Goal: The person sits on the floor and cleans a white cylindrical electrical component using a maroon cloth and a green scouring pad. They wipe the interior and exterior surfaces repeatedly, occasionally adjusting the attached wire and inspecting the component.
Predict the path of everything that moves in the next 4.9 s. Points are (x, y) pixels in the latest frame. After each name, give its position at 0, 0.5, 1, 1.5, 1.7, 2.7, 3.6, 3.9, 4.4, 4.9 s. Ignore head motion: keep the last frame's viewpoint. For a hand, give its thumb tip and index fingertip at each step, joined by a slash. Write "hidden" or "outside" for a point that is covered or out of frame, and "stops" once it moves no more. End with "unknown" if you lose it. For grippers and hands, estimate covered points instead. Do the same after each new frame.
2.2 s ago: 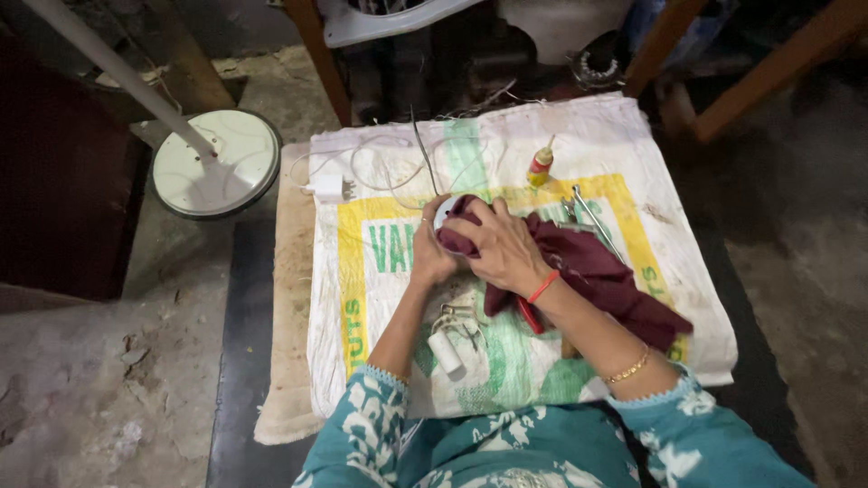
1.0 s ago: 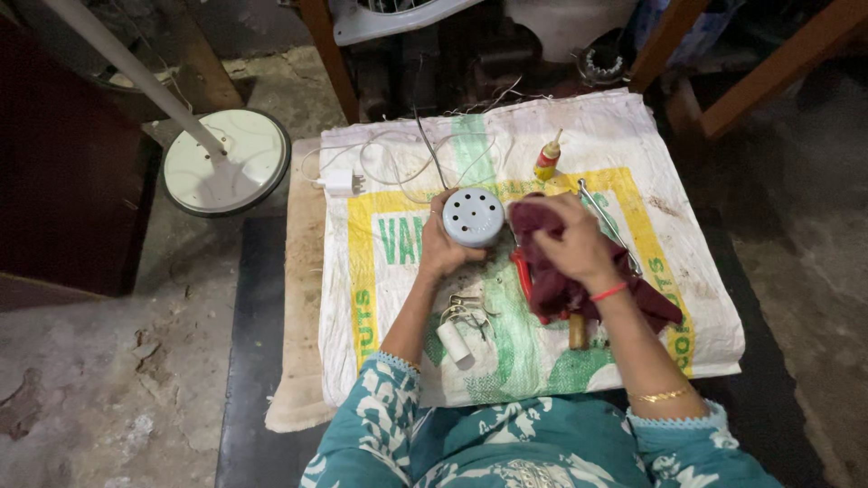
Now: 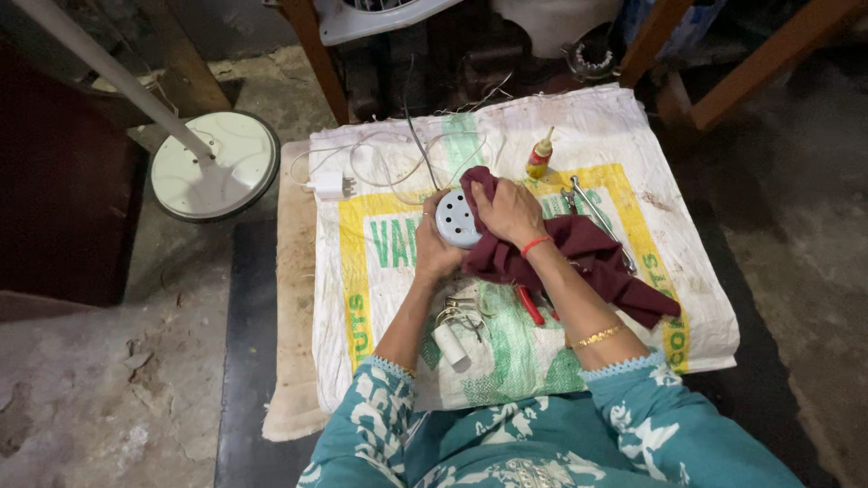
white cylindrical housing with wire: (458, 218) (454, 212) (476, 219) (467, 216) (469, 215) (463, 219) (467, 194) (461, 201) (400, 186) (383, 190)
maroon cloth: (556, 251) (561, 273) (557, 247) (560, 269) (561, 278) (538, 240) (596, 252) (554, 243) (649, 213) (640, 225)
red-handled pliers: (529, 301) (529, 301) (529, 301) (529, 301) (529, 301) (529, 301) (529, 301) (529, 301) (529, 301) (536, 264)
left hand: (487, 242)/(448, 193) (483, 234)/(423, 192) (468, 250)/(462, 174) (459, 251)/(468, 187) (471, 239)/(465, 170) (459, 256)/(455, 185) (471, 197)/(450, 175) (463, 181)/(485, 172) (357, 196)/(398, 182) (340, 195)/(399, 184)
right hand: (473, 186)/(500, 196) (506, 232)/(513, 232) (514, 194)/(527, 173) (482, 223)/(505, 207) (519, 215)/(538, 198) (467, 181)/(494, 186) (591, 200)/(605, 166) (485, 255)/(478, 207) (631, 189)/(653, 150) (519, 264)/(544, 231)

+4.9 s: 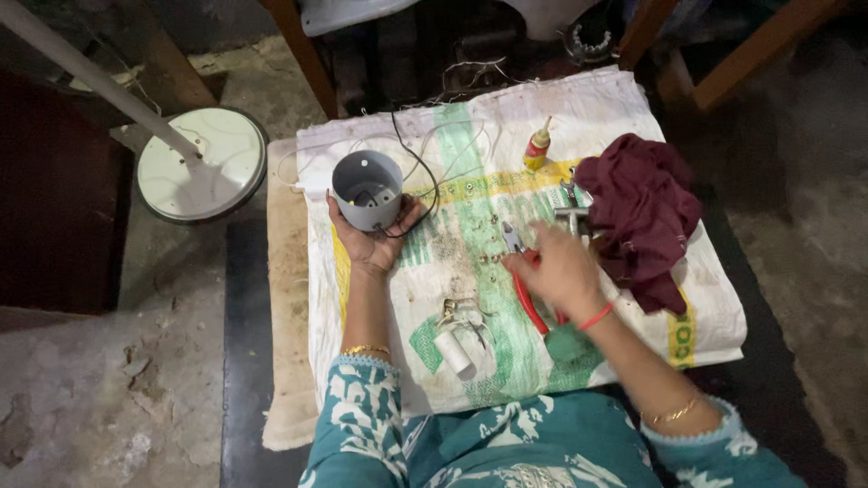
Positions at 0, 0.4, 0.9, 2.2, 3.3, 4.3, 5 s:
red-handled pliers: (525, 268) (532, 212) (559, 208) stops
bunch of small metal nuts and screws: (488, 258) (488, 258) (488, 258) (483, 265) (489, 252) (502, 145) (505, 160)
right hand: (512, 260)/(536, 225) (528, 229)/(539, 184) (468, 202)/(458, 185) (479, 288)/(472, 252) (504, 272)/(497, 270) (502, 161)/(499, 158) (492, 246)/(496, 241)

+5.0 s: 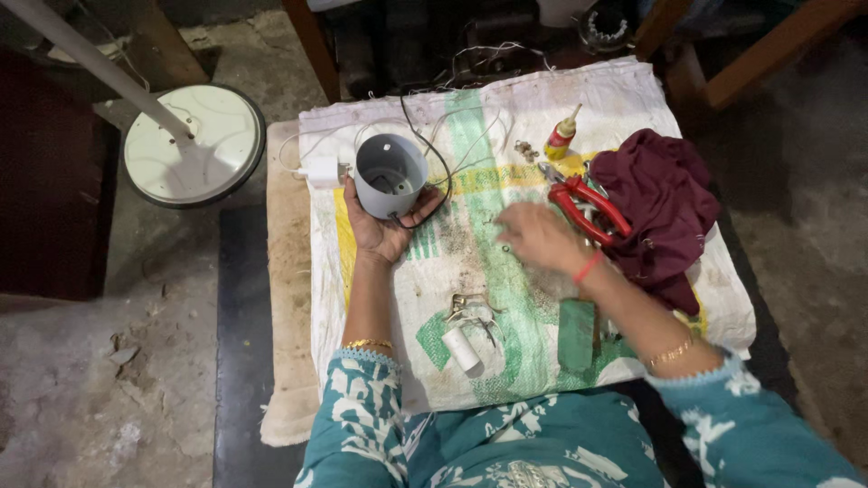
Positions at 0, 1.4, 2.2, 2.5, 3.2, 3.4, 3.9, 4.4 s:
small metal part with short wires: (471, 308) (471, 308) (464, 308) (499, 214) (495, 207) stops
right hand: (505, 240)/(509, 234) (483, 296)/(479, 270) (473, 303)/(469, 298) (501, 219)/(503, 211) (450, 288)/(447, 284) (456, 285)/(451, 284) (470, 252)/(470, 244) (530, 158)/(528, 154)

